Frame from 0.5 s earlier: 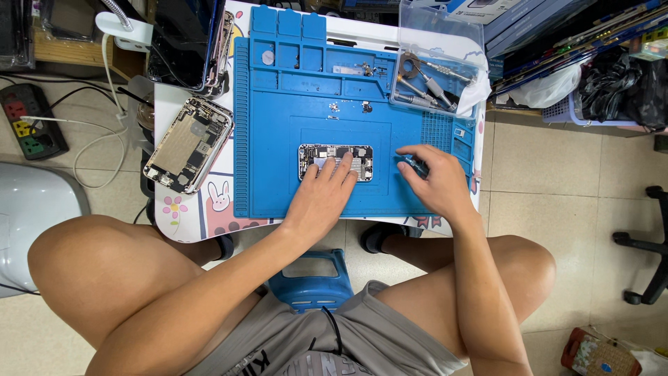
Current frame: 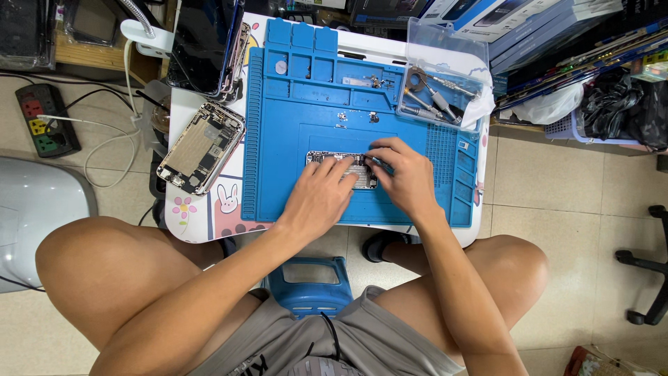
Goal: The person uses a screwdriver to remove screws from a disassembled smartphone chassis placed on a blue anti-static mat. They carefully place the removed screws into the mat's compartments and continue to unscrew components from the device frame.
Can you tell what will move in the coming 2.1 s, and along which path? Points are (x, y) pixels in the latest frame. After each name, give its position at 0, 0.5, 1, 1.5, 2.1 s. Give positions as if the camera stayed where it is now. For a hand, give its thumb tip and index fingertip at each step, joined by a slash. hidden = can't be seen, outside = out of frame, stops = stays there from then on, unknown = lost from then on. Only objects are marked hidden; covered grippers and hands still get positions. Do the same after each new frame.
small teal-handled screwdriver: (379, 164) (369, 163) (363, 163) (364, 163) (359, 165)
left hand: (347, 190)/(354, 177) (329, 162)/(334, 157) stops
right hand: (371, 162)/(367, 157) (371, 165)/(367, 160) (369, 165)/(365, 159) (370, 164)/(366, 157) (358, 167)/(356, 160)

